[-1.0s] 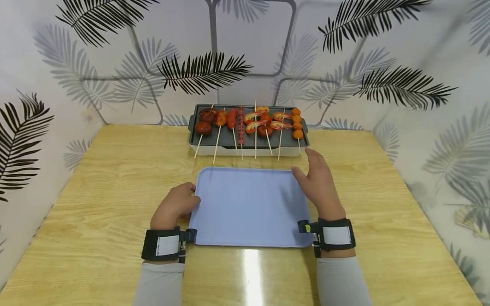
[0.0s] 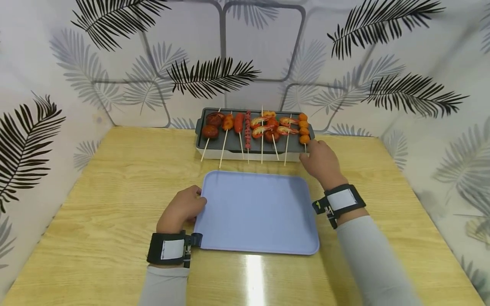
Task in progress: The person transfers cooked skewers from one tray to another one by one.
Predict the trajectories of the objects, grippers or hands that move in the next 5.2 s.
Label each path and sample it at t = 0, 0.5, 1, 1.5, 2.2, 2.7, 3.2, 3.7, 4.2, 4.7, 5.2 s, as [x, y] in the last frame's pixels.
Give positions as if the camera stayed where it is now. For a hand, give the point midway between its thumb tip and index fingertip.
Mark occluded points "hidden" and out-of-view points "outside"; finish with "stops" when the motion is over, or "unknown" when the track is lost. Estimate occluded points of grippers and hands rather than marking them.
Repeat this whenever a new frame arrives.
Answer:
orange meatball skewer: [304, 131] [304, 131] [304, 131] [304, 130] [305, 130] [308, 129] [307, 129] [307, 133] [306, 134] [308, 141] [303, 151]
right hand: [302, 152] [304, 150] [303, 152] [304, 152] [306, 151] [309, 153] [305, 154] [301, 157] [300, 160] [301, 166] [299, 176]

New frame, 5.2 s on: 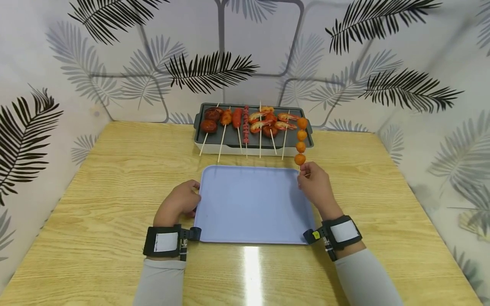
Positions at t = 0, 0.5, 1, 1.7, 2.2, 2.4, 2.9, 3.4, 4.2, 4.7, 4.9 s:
orange meatball skewer: [301, 146] [300, 153] [299, 164] [297, 180] [297, 185] [297, 188] [297, 189] [293, 185] stops
right hand: [297, 171] [297, 177] [299, 188] [301, 203] [301, 208] [301, 211] [300, 210] [293, 201] [288, 198] [291, 189] [291, 186]

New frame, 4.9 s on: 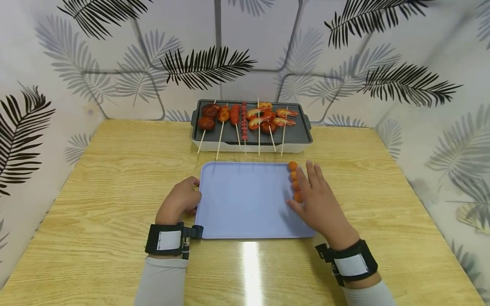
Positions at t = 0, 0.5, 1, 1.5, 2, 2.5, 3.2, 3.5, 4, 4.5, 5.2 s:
right hand: [290, 183] [292, 165] [292, 151] [289, 142] [285, 140] [283, 139] [281, 145] [281, 145] [284, 145] [284, 142] [288, 142]

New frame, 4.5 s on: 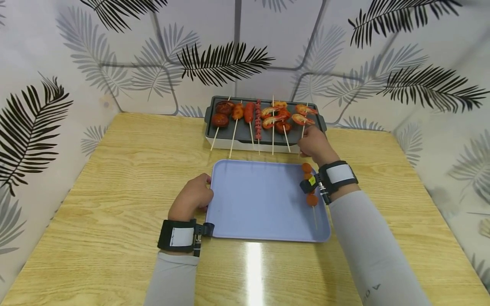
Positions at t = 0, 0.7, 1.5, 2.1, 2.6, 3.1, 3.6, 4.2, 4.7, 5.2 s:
shrimp skewer: [305, 120] [309, 121] [313, 129] [312, 134] [309, 139] [307, 145] [309, 151] [309, 160] [306, 170] [304, 178]
right hand: [298, 142] [302, 143] [305, 154] [304, 160] [302, 164] [301, 170] [303, 176] [304, 186] [302, 196] [302, 201]

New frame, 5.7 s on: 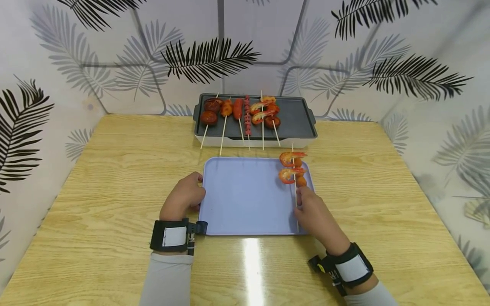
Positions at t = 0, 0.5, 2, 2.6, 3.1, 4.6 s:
shrimp skewer: [294, 175] [293, 176] [291, 184] stops
right hand: [294, 198] [294, 201] [291, 202] [282, 198] [285, 189] [286, 165]

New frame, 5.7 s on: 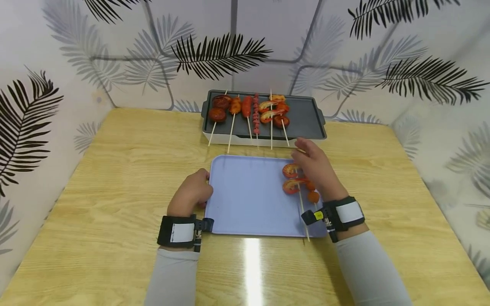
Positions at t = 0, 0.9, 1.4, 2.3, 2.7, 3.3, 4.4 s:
mushroom and pepper skewer: [282, 122] [282, 122] [282, 121] [282, 121] [285, 121] [291, 118] [299, 119]
right hand: [291, 146] [287, 133] [284, 135] [281, 137] [281, 137] [284, 137] [293, 140]

